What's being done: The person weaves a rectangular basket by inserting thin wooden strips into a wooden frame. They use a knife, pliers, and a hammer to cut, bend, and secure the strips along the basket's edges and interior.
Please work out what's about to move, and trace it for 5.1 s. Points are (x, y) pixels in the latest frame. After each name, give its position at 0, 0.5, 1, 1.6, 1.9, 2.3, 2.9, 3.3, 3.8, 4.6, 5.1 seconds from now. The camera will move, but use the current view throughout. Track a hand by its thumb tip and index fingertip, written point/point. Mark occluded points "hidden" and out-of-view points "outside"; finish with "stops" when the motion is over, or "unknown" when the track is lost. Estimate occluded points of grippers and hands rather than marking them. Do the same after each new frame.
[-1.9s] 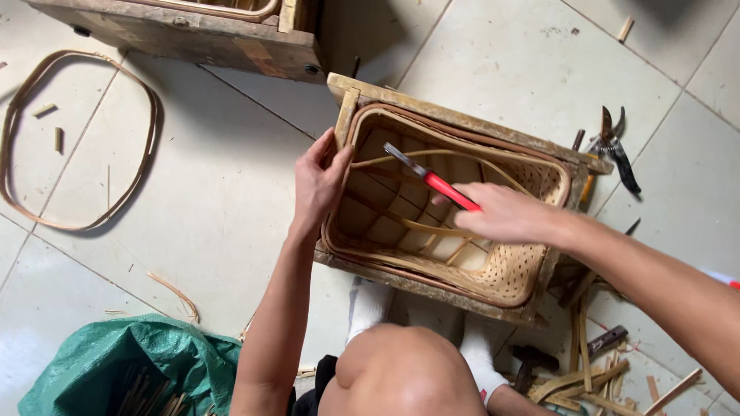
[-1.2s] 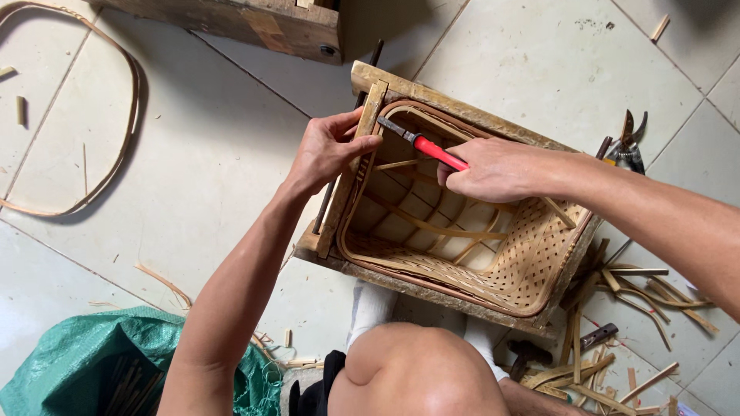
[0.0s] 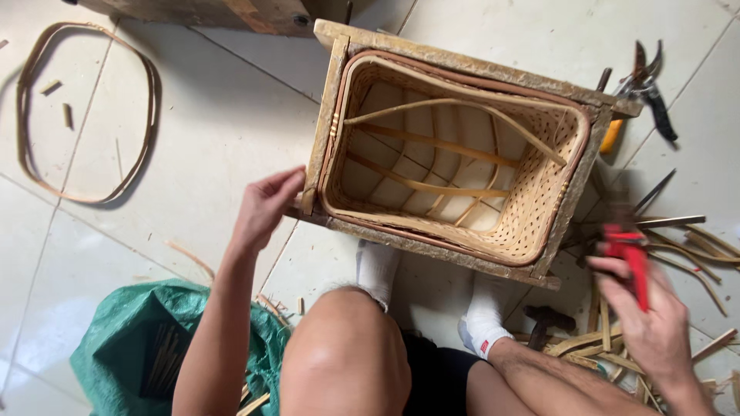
red and black pliers: (624, 243) (539, 298) (531, 285) (531, 285) (531, 285) (531, 285) (522, 278) (515, 300) outside (478, 273) (483, 276)
knife with wooden handle: (642, 206) (642, 206) (642, 206) (642, 206) (665, 234) (674, 234) stops
left hand: (301, 180)/(304, 170) (356, 183)/(321, 151) (431, 262)/(445, 222) (468, 211)/(462, 200) (541, 183)/(533, 184) (546, 182)/(532, 185) (541, 183)/(528, 187) (521, 192)/(530, 186) (534, 211)/(518, 204) stops
right hand: (607, 290)/(601, 272) (524, 315)/(540, 318) (566, 298)/(575, 289) (607, 248)/(607, 259) (613, 254)/(618, 260) (519, 317)/(550, 300) (505, 298)/(539, 286) (515, 296)/(515, 299) outside (460, 283)/(461, 263) (465, 292)/(465, 279)

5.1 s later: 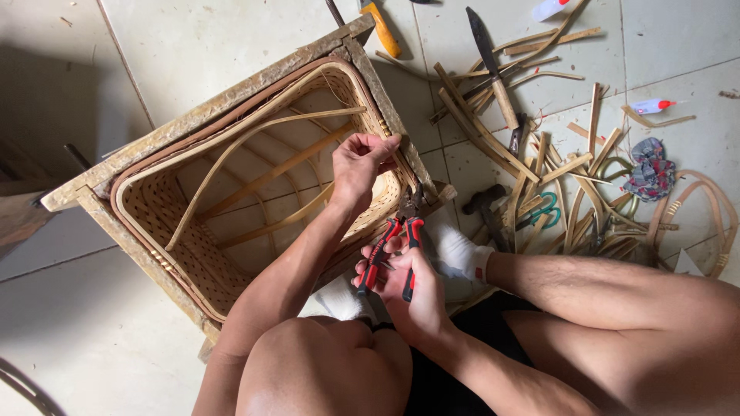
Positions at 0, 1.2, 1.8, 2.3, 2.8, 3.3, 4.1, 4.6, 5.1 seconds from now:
red and black pliers: (399, 235) (523, 165) (465, 185) stops
thin bamboo strip: (476, 125) (476, 125) (464, 88) (366, 120) (210, 171) (223, 175) (271, 188) (251, 138) (251, 138)
left hand: (392, 138)/(381, 146) (345, 260)/(325, 209) (354, 248)/(343, 209) (192, 237)/(133, 246) (172, 251)/(125, 247) (178, 248)/(124, 251) (180, 260)/(155, 233) (193, 247)/(129, 254) (199, 249)/(151, 256)
right hand: (399, 258)/(391, 246) (530, 193)/(547, 193) (454, 91)/(460, 73) unknown

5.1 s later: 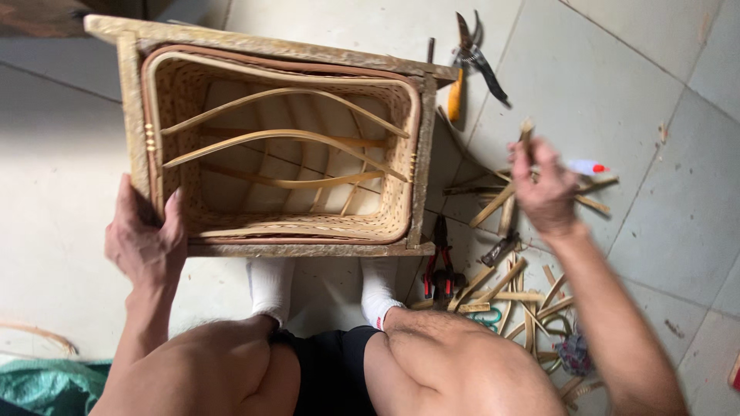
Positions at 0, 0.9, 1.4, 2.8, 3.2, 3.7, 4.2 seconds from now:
thin bamboo strip: (512, 185) (267, 179) (312, 177) (309, 162) stops
thin bamboo strip: hidden hidden hidden (468, 137) (468, 137) (562, 143) (426, 129)
left hand: (178, 196)/(129, 177) (161, 197)/(114, 173) (155, 195)/(109, 168) (362, 101)/(318, 62) (350, 107)/(308, 63) (355, 100)/(307, 66) (355, 120)/(331, 62)
right hand: (516, 150)/(520, 136) (165, 171)/(138, 151) (174, 174)/(159, 166) (420, 229)/(417, 206) (470, 165)/(476, 153) (567, 111)/(577, 92) (438, 85)/(443, 52)

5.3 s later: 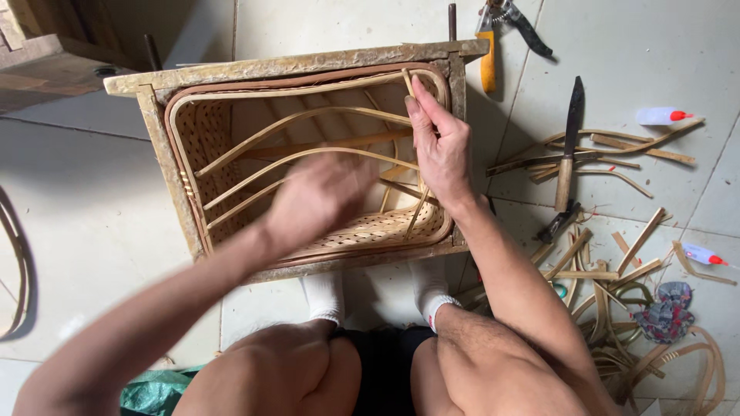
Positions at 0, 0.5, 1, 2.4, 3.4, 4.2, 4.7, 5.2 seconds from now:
woven basket in wooden frame: (310, 168) (310, 168) (310, 168) (310, 168) (300, 159) (287, 176) (320, 154) (324, 153)
thin bamboo strip: (425, 156) (415, 155) (421, 132) stops
thin bamboo strip: hidden hidden hidden (377, 160) (379, 148) (393, 153) stops
thin bamboo strip: hidden hidden hidden (577, 158) (577, 158) (563, 165) (541, 179) (329, 137)
left hand: (359, 199)/(374, 162) (370, 85)/(324, 53) (322, 97)/(269, 73) (328, 268)/(326, 244) (315, 88)/(271, 61) (280, 247)/(281, 214) (322, 278)/(320, 242) (322, 274)/(325, 237)
right hand: (409, 108)/(411, 80) (393, 102)/(394, 80) (505, 130)/(506, 113) (369, 101)/(372, 67) (343, 102)/(338, 78) (528, 189)/(521, 173) (550, 140)/(562, 110) (323, 92)/(325, 58)

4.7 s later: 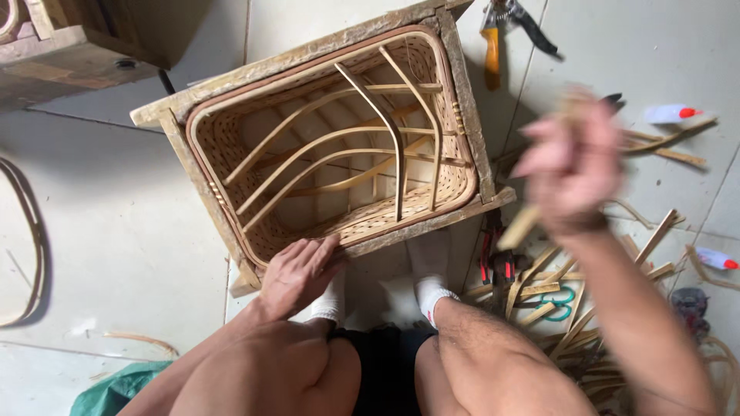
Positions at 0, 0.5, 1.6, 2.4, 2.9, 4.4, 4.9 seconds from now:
woven basket in wooden frame: (335, 148) (340, 146) (339, 149) (305, 149) (352, 139) (382, 138) (381, 139)
thin bamboo strip: (553, 173) (354, 135) (361, 153) (397, 136) stops
thin bamboo strip: (630, 210) (630, 210) (630, 210) (607, 159) (441, 154) (355, 157) (355, 161)
left hand: (335, 268)/(334, 233) (335, 265)/(338, 229) (306, 82)/(287, 70) (288, 277)/(295, 257) (331, 273)/(331, 243) (288, 115)/(301, 87) (335, 269)/(354, 245)
right hand: (565, 135)/(578, 105) (339, 86)/(341, 53) (318, 97)/(316, 86) (597, 168)/(599, 167) (438, 101)/(435, 76) (355, 140)/(354, 109) (508, 287)/(516, 274)

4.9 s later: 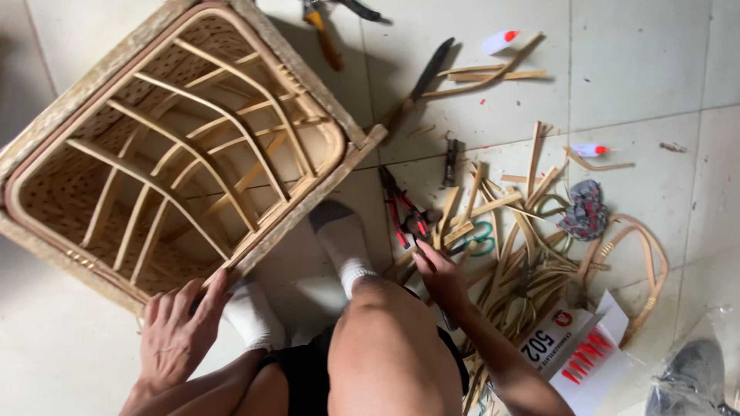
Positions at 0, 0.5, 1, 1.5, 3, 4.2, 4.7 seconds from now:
thin bamboo strip: (472, 194) (472, 194) (458, 192) (335, 129) (165, 189) (138, 198) (138, 198)
left hand: (218, 300)/(220, 269) (217, 294)/(219, 268) (222, 295)/(215, 268) (221, 300)/(180, 273) (66, 147)/(74, 110) (222, 290)/(219, 258) (218, 292)/(218, 260)
right hand: (415, 252)/(418, 237) (432, 218)/(435, 211) (460, 180)/(464, 184) (334, 80)/(323, 44) (97, 152)/(85, 121) (402, 218)/(417, 197) (410, 218)/(426, 184)

